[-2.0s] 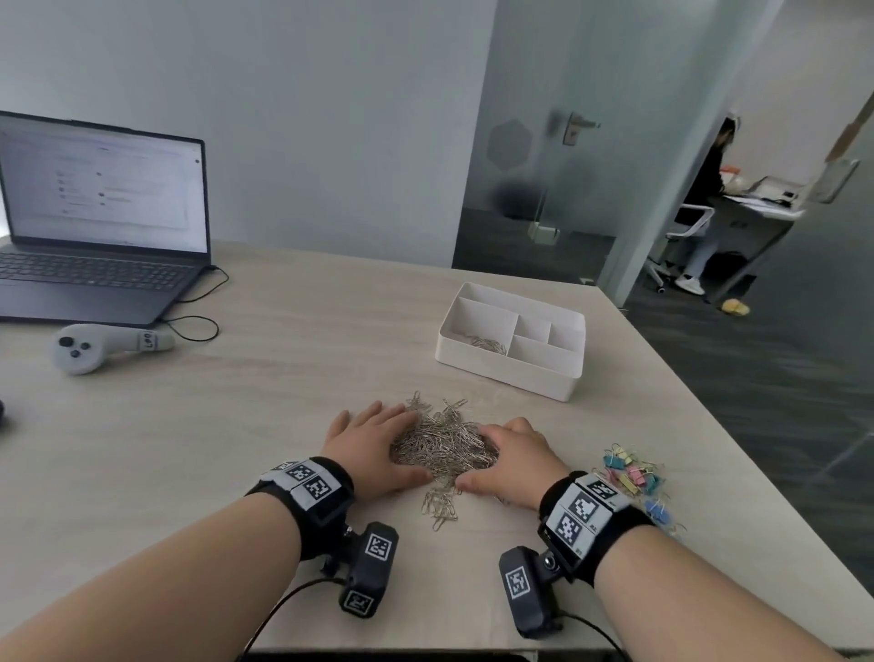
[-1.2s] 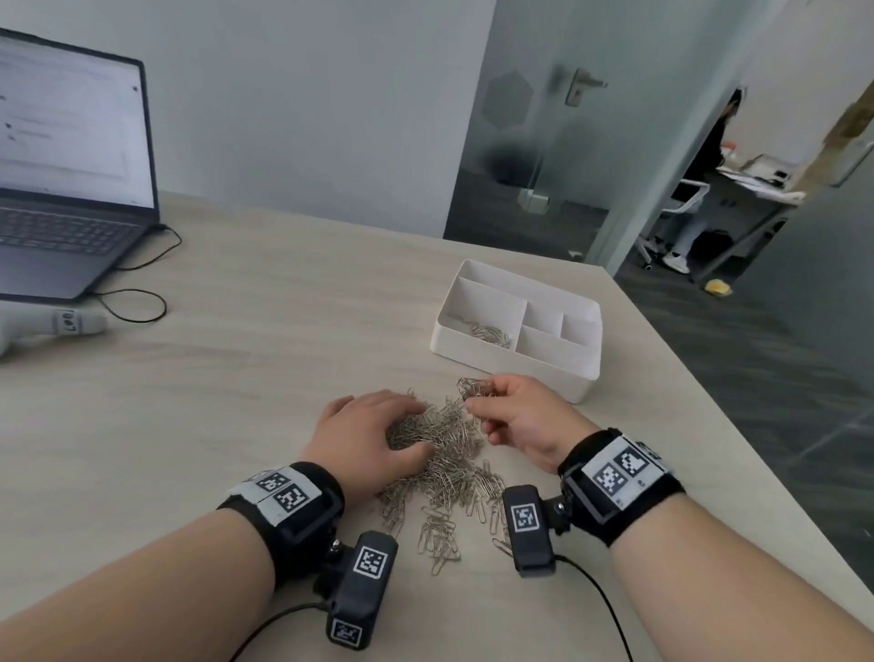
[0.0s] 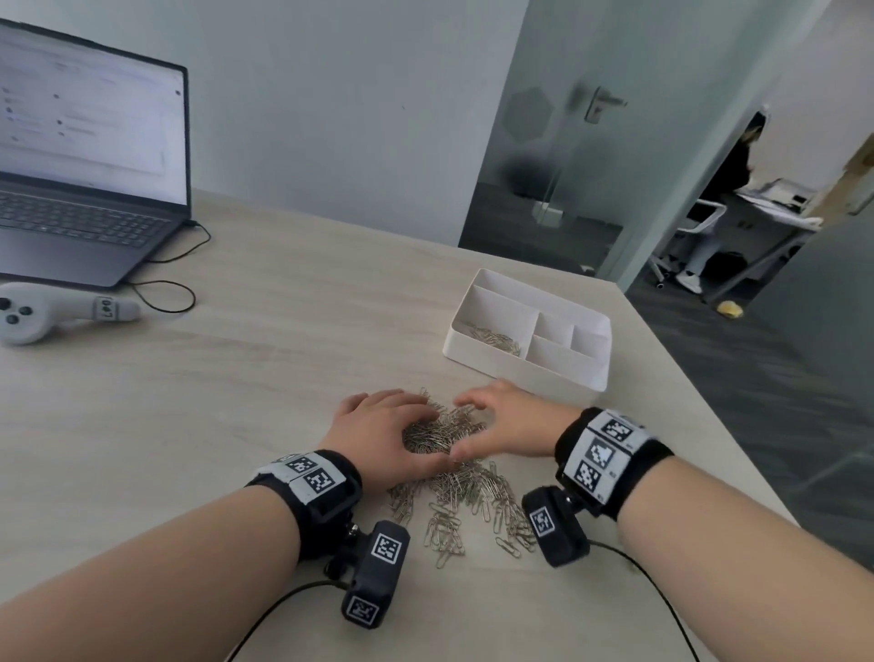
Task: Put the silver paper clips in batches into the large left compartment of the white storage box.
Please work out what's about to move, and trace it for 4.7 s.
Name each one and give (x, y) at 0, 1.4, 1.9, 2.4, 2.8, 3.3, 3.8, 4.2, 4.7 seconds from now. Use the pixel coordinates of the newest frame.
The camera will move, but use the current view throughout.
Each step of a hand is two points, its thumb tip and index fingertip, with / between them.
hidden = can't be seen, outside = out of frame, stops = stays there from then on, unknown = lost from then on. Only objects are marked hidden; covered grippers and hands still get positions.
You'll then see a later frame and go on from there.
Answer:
white storage box: (530, 336) (530, 336) (530, 336) (523, 339) (452, 330) stops
pile of silver paper clips: (453, 457) (449, 475) (449, 475) (449, 475) (449, 475) (448, 466) (447, 486) (456, 484) (454, 503)
left hand: (455, 460)/(442, 405) (492, 328)/(491, 326) (503, 299)/(507, 295) (477, 344)/(484, 341) (407, 360)/(413, 347) (411, 431)/(402, 403) (445, 519)/(437, 438) (431, 540)/(407, 428) (434, 494)/(438, 459)
right hand: (448, 454)/(452, 398) (515, 340)/(522, 333) (519, 320)/(514, 315) (559, 382)/(541, 378) (499, 370)/(477, 370) (467, 410)/(461, 391) (455, 488)/(433, 432) (484, 536)/(502, 441) (466, 500)/(464, 463)

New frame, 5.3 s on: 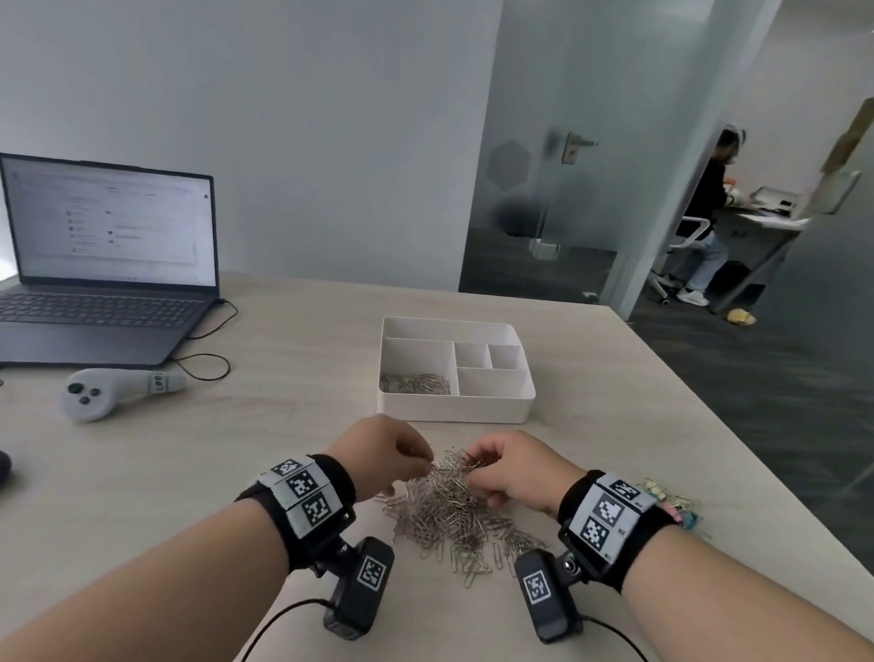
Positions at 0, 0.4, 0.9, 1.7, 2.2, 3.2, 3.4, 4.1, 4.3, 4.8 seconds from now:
pile of silver paper clips: (451, 519) (451, 519) (451, 519) (451, 519) (466, 514) (465, 503) (454, 525) stops
bunch of silver paper clips: (451, 467) (427, 377) (416, 379) hidden hidden hidden hidden hidden hidden hidden
bunch of silver paper clips: hidden hidden hidden hidden hidden (482, 502) (486, 495) (436, 373) (412, 357) hidden
bunch of silver paper clips: hidden hidden hidden hidden hidden (444, 502) (433, 491) (404, 479) stops
left hand: (427, 465)/(431, 463) (409, 373)/(411, 371) (405, 360)/(409, 354) (434, 533)/(408, 459) (426, 552)/(431, 503) (450, 514)/(448, 494) (441, 502)/(436, 497) (425, 488)/(423, 482) stops
right hand: (465, 484)/(464, 467) (442, 395)/(441, 386) (423, 372)/(419, 356) (519, 552)/(513, 475) (496, 543)/(489, 505) (480, 524)/(481, 507) (480, 509)/(482, 498) (428, 379)/(431, 375) (406, 364)/(412, 361) (452, 370)/(451, 377)

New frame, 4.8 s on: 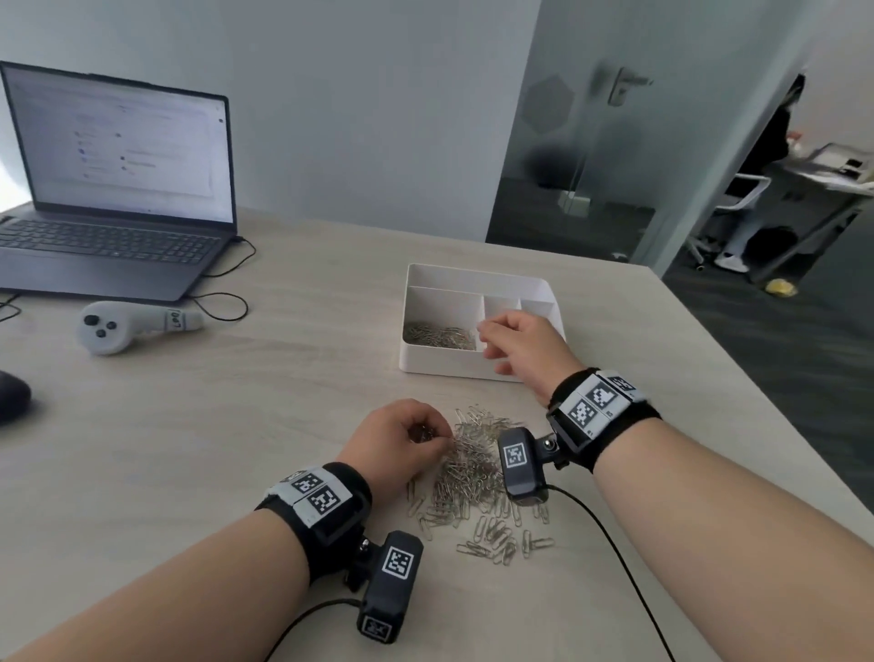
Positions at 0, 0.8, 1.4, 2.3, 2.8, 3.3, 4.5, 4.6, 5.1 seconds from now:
pile of silver paper clips: (475, 485) (475, 485) (484, 479) (490, 494) (478, 483) stops
bunch of silver paper clips: (426, 433) (448, 326) hidden hidden hidden hidden hidden hidden hidden
bunch of silver paper clips: hidden hidden hidden (501, 465) (485, 409) (452, 304) hidden hidden hidden
bunch of silver paper clips: hidden hidden hidden (468, 459) (440, 402) (434, 406) (452, 325) hidden hidden
left hand: (447, 444)/(448, 441) (452, 304)/(458, 307) (489, 446)/(459, 407) (469, 468)/(468, 457) (448, 411)/(440, 411) (446, 414)/(442, 410) (463, 301)/(458, 303) (462, 302)/(461, 306) (458, 399)/(469, 382)
right hand: (483, 324)/(481, 332) (521, 430)/(523, 433) (483, 466)/(507, 409) (499, 474)/(493, 462) (480, 422)/(481, 415) (450, 315)/(456, 310) (502, 402)/(495, 398) (508, 398)/(501, 395) (546, 427)/(520, 418)

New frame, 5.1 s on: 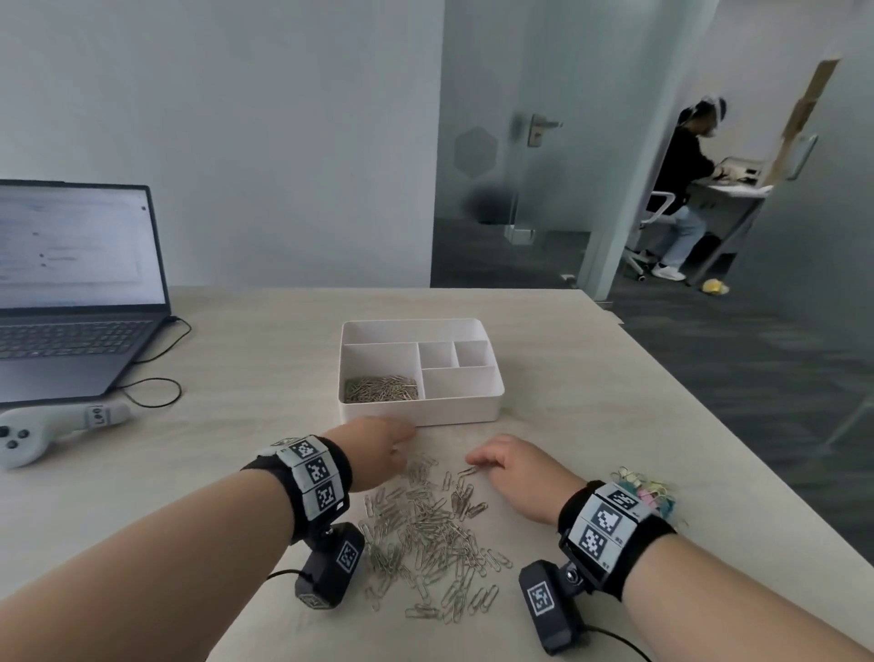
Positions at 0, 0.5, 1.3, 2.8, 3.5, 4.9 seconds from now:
pile of silver paper clips: (429, 535) (434, 546) (434, 550) (442, 561) (432, 555) (424, 548)
bunch of silver paper clips: hidden hidden hidden hidden (419, 533) (391, 383)
bunch of silver paper clips: hidden hidden hidden hidden (438, 533) (437, 455)
left hand: (400, 452)/(413, 432) (394, 500)/(427, 491) (408, 532)/(394, 492) (429, 622)/(389, 497) (420, 556)/(424, 520) (398, 368)/(402, 347)
right hand: (490, 465)/(466, 460) (477, 527)/(452, 518) (467, 527)/(449, 508) (485, 612)/(484, 498) (436, 554)/(432, 530) (429, 470)/(431, 462)

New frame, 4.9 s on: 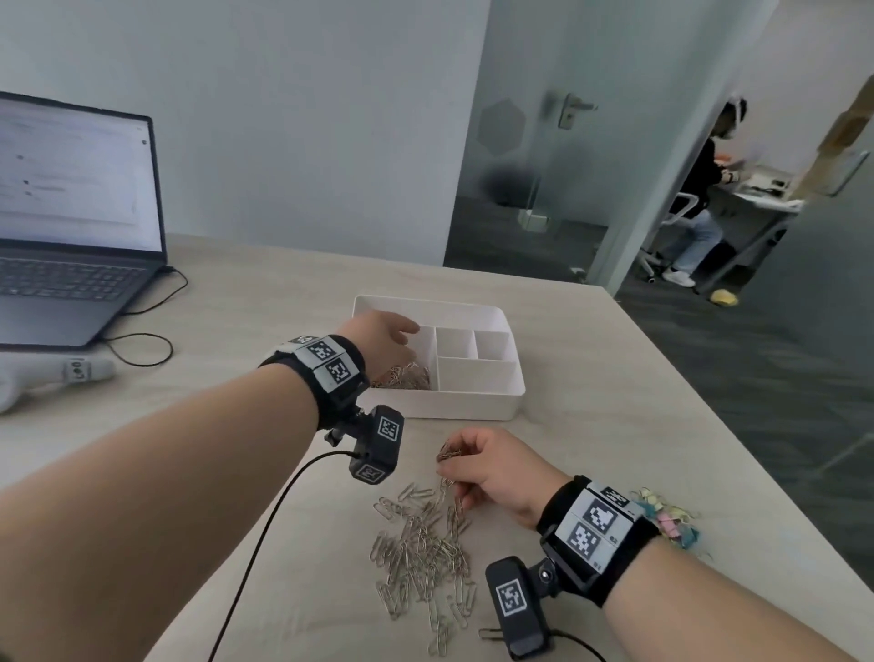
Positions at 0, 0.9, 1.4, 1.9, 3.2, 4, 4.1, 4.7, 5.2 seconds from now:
pile of silver paper clips: (426, 553) (426, 553) (433, 551) (435, 573) (433, 563) (426, 554) stops
bunch of silver paper clips: (449, 455) (398, 370) hidden hidden hidden hidden hidden hidden hidden
bunch of silver paper clips: hidden hidden hidden hidden (445, 549) (441, 473) (444, 437) (387, 367) hidden
bunch of silver paper clips: hidden hidden hidden hidden (424, 549) (390, 481) (393, 481) (391, 475) (388, 428)
left hand: (413, 354)/(419, 331) (366, 442)/(372, 437) (425, 564)/(409, 497) (392, 633)/(395, 508) (432, 582)/(428, 541) (397, 494)/(393, 487) (397, 493)/(394, 489) (395, 488)/(392, 484) (395, 445)/(392, 446)
right hand: (439, 470)/(442, 462) (398, 351)/(397, 344) (434, 581)/(436, 488) (493, 644)/(462, 518) (432, 584)/(433, 534) (438, 486)/(435, 479) (435, 457)/(435, 450) (386, 356)/(377, 353) (456, 381)/(437, 376)

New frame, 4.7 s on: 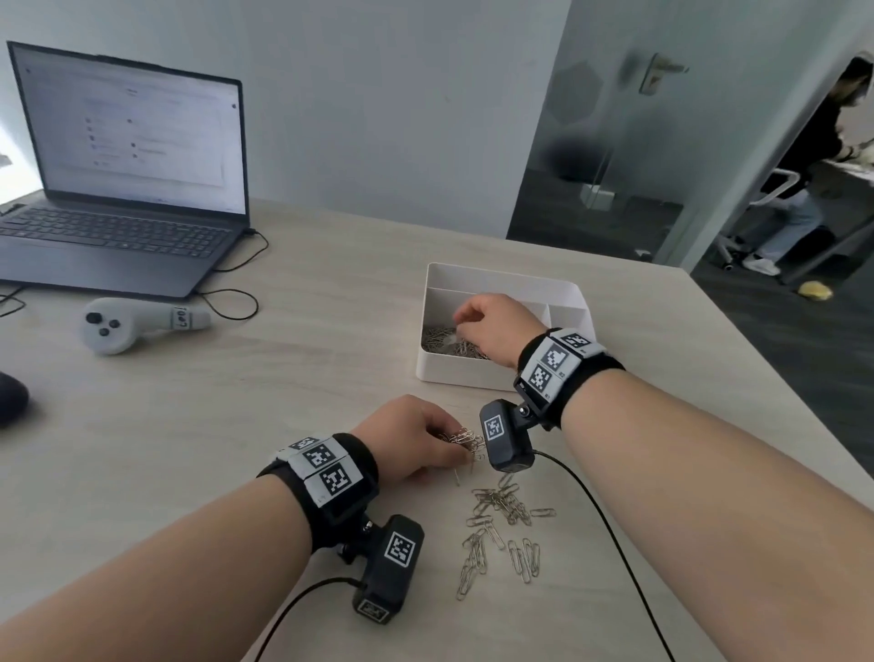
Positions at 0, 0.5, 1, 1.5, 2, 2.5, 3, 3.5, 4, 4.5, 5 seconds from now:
bunch of silver paper clips: (464, 441) (464, 395) (461, 321) hidden hidden hidden hidden hidden hidden hidden hidden
bunch of silver paper clips: hidden hidden hidden hidden hidden hidden hidden (492, 509) (488, 497) (477, 419) (461, 323)
bunch of silver paper clips: hidden hidden hidden hidden hidden hidden hidden (506, 513) (500, 500) (505, 431) (489, 327)
left hand: (468, 453)/(465, 450) (470, 412)/(467, 412) (476, 326)/(467, 312) (463, 341)/(468, 347) (452, 477)/(473, 452) (475, 580)/(461, 490) (477, 552)/(460, 471) (491, 532)/(487, 502) (482, 499)/(489, 493) (479, 423)/(480, 420) (462, 319)/(461, 317)
right hand: (461, 324)/(451, 321) (534, 354)/(514, 347) (551, 408)/(537, 413) (534, 461)/(516, 444) (522, 514)/(489, 474) (540, 557)/(542, 510) (520, 586)/(529, 475) (496, 544)/(497, 493) (510, 507)/(499, 493) (506, 441)/(507, 437) (492, 328)/(487, 327)

